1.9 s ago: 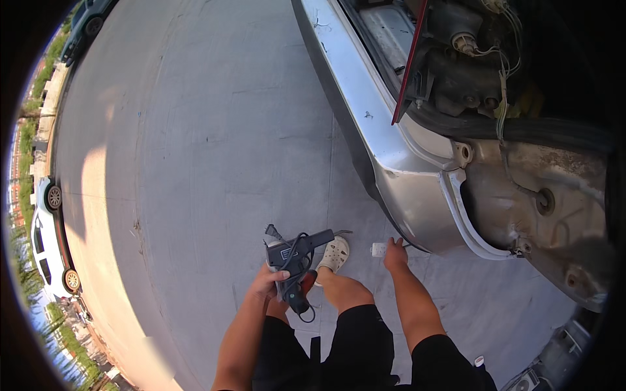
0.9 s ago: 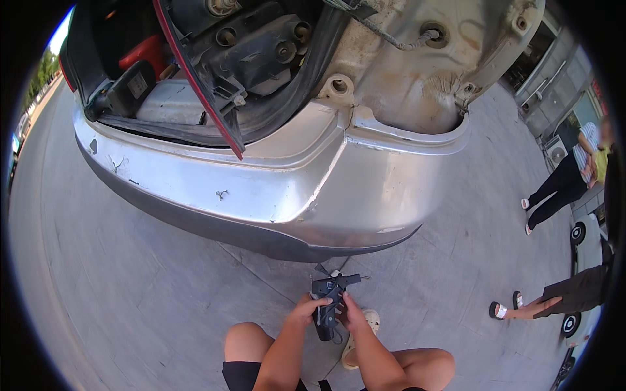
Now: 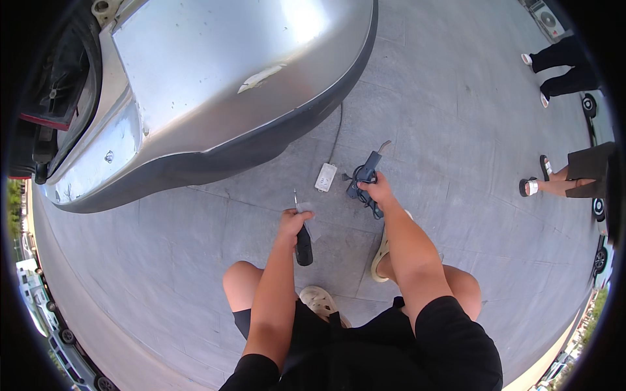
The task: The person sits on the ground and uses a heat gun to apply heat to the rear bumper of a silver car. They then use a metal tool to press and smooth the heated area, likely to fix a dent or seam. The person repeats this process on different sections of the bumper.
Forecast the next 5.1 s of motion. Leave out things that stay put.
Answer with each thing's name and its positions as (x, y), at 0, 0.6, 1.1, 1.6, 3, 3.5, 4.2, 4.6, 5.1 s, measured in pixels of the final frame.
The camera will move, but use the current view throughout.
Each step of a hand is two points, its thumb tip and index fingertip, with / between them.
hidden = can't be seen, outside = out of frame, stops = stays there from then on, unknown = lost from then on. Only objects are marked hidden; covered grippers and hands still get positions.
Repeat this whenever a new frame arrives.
dark gray corded plastic welding gun: (367, 171) (373, 184) (371, 183) (371, 183) (404, 183) (409, 196) (393, 183) (382, 183) (348, 151)
red and black cordless drill: (303, 244) (368, 203) (337, 220) (369, 205) stops
clear plastic bag of staples: (304, 210) (352, 213) (361, 210) stops
left hand: (312, 212)/(310, 211) (345, 209)/(333, 220) (295, 206)/(289, 220) (334, 205)/(328, 209) (370, 181)/(362, 188) (376, 158)/(382, 156) (382, 188)/(372, 186) (383, 194)/(377, 200) (342, 144)/(343, 155)
right hand: (358, 184)/(365, 177) (389, 187)/(388, 172) (392, 193)/(395, 177) (392, 182)/(391, 180) (429, 206)/(430, 192) (437, 217)/(436, 206) (411, 211)/(417, 200) (393, 212)/(404, 192) (440, 234)/(442, 229)

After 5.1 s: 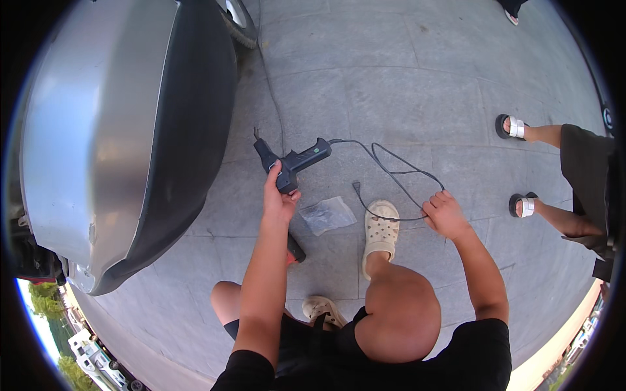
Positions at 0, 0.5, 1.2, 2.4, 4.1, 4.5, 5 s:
dark gray corded plastic welding gun: (282, 168) (326, 157) (327, 162) stops
white power strip: (283, 193) (283, 193) (284, 194) (284, 192) (304, 191) (304, 192) (306, 186)
left hand: (277, 160)/(285, 169) (331, 152)/(329, 170) (293, 207)/(276, 203) (299, 199)/(282, 200) (319, 207)/(303, 204) (312, 206)/(303, 204) (262, 197)/(276, 189)
right hand: (428, 217)/(429, 211) (363, 206)/(365, 197) (356, 197)/(358, 189) (295, 198)/(306, 195) (314, 200)/(320, 192) (313, 196)/(321, 191) (313, 193)/(312, 182)

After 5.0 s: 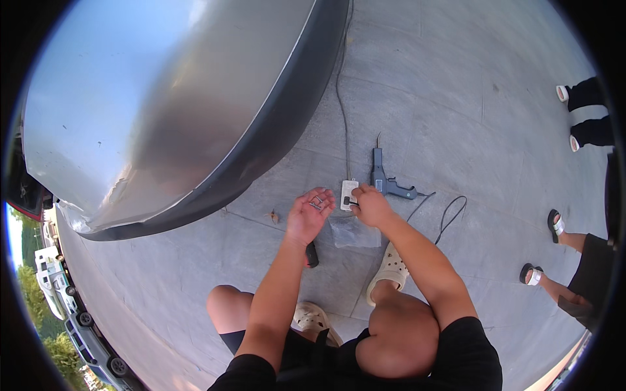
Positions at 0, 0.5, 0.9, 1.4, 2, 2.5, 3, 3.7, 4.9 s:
small bunch of loose metal staples: (318, 203) (308, 214) (310, 209) (313, 202) (317, 193) stops
left hand: (305, 192)/(322, 189) (312, 215)/(313, 213) (316, 201)/(313, 193) (342, 235)/(324, 229) (340, 241)/(336, 237) (336, 247)/(333, 234) (352, 239)/(346, 236) (356, 236)/(360, 241) (350, 236)/(353, 236)
right hand: (352, 205)/(355, 194) (402, 201)/(403, 179) (395, 197)/(389, 181) (373, 236)/(377, 234) (368, 224)/(368, 227) (369, 227)/(365, 228) (356, 238)/(358, 239) (357, 238)/(358, 244) (362, 240)/(363, 238)

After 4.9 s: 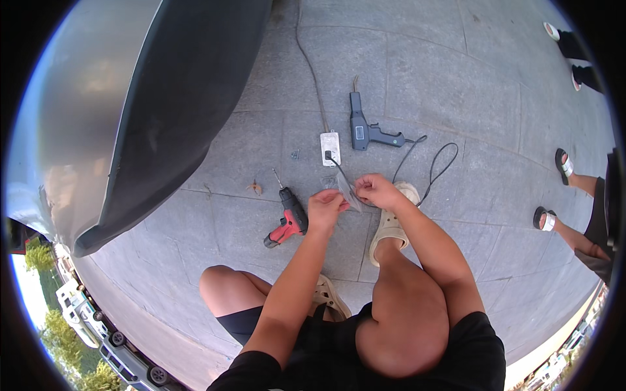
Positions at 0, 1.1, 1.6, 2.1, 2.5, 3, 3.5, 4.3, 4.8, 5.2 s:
left hand: (341, 194)/(343, 193) (352, 193)/(349, 190) (346, 196)/(337, 194) (329, 196)/(329, 198) (322, 204)/(316, 203) (328, 196)/(314, 185) (346, 195)/(330, 173) (347, 205)/(334, 176) (346, 205)/(333, 178) (346, 181)/(330, 175)
right hand: (354, 196)/(355, 194) (364, 186)/(365, 185) (373, 184)/(373, 182) (385, 180)/(382, 177) (370, 177)/(369, 173) (368, 173)/(369, 169) (365, 180)/(361, 175) (376, 175)/(379, 157) (362, 172)/(355, 161) (365, 175)/(364, 165)

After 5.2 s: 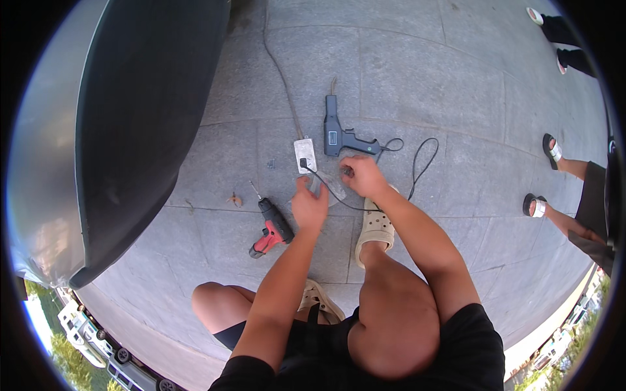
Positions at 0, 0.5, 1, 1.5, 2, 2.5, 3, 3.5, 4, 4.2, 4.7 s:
dark gray corded plastic welding gun: (334, 134) (334, 134) (334, 134) (334, 134) (340, 133) hidden outside outside outside outside outside
clear plastic bag of staples: (329, 188) (325, 198) stops
single metal welding staple: hidden hidden hidden hidden hidden (238, 228) (110, 341) (126, 368) outside (132, 383) (122, 369)
left hand: (326, 186)/(309, 180) (318, 193)/(313, 192) (323, 198)/(320, 193) (327, 177)/(323, 169) (328, 177)/(322, 177) (242, 228)/(238, 229) (112, 345)/(95, 329) (122, 369)/(115, 357) outside/(127, 380) (129, 385)/(124, 374) (120, 371)/(113, 359)
right hand: (344, 178)/(343, 168) (327, 196)/(326, 192) (336, 206)/(334, 206) (360, 158)/(355, 136) (362, 154)/(353, 130) (470, 284)/(491, 225) (341, 343)/(348, 335) (337, 365)/(320, 357) (341, 375)/(314, 363) (328, 383)/(305, 368) (313, 390)/(293, 366)

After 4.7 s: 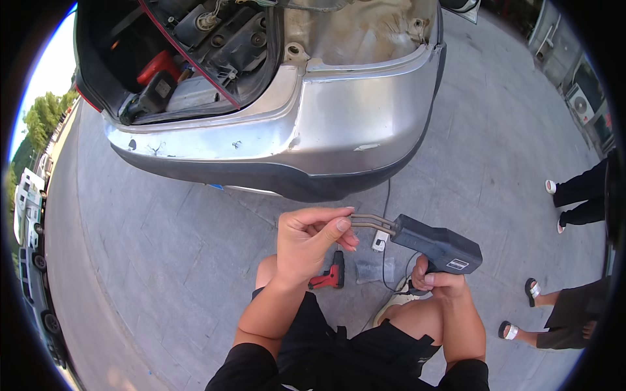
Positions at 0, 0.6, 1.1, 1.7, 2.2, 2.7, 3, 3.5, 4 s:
dark gray corded plastic welding gun: (442, 246) (436, 242) (430, 248) (439, 232) (470, 166) (478, 143) (500, 133) (456, 111) (338, 97)
single metal welding staple: (350, 219) (365, 219) (353, 215) (362, 186) (362, 138) (414, 134) (449, 116) (436, 135) (264, 233)
left hand: (344, 219)/(352, 210) (357, 226)/(363, 205) (352, 234)/(348, 200) (357, 222)/(347, 161) (392, 135)/(372, 107) (383, 135)/(367, 85) (408, 103)/(386, 78) (399, 103)/(379, 86) (336, 114)/(307, 80)
right hand: (429, 281)/(422, 267) (436, 277)/(425, 271) (426, 282)/(417, 274) (426, 269)/(413, 262) (453, 201)/(447, 188) (456, 161)/(465, 163) (480, 150)/(488, 158) (444, 133)/(449, 140) (344, 132)/(342, 70)

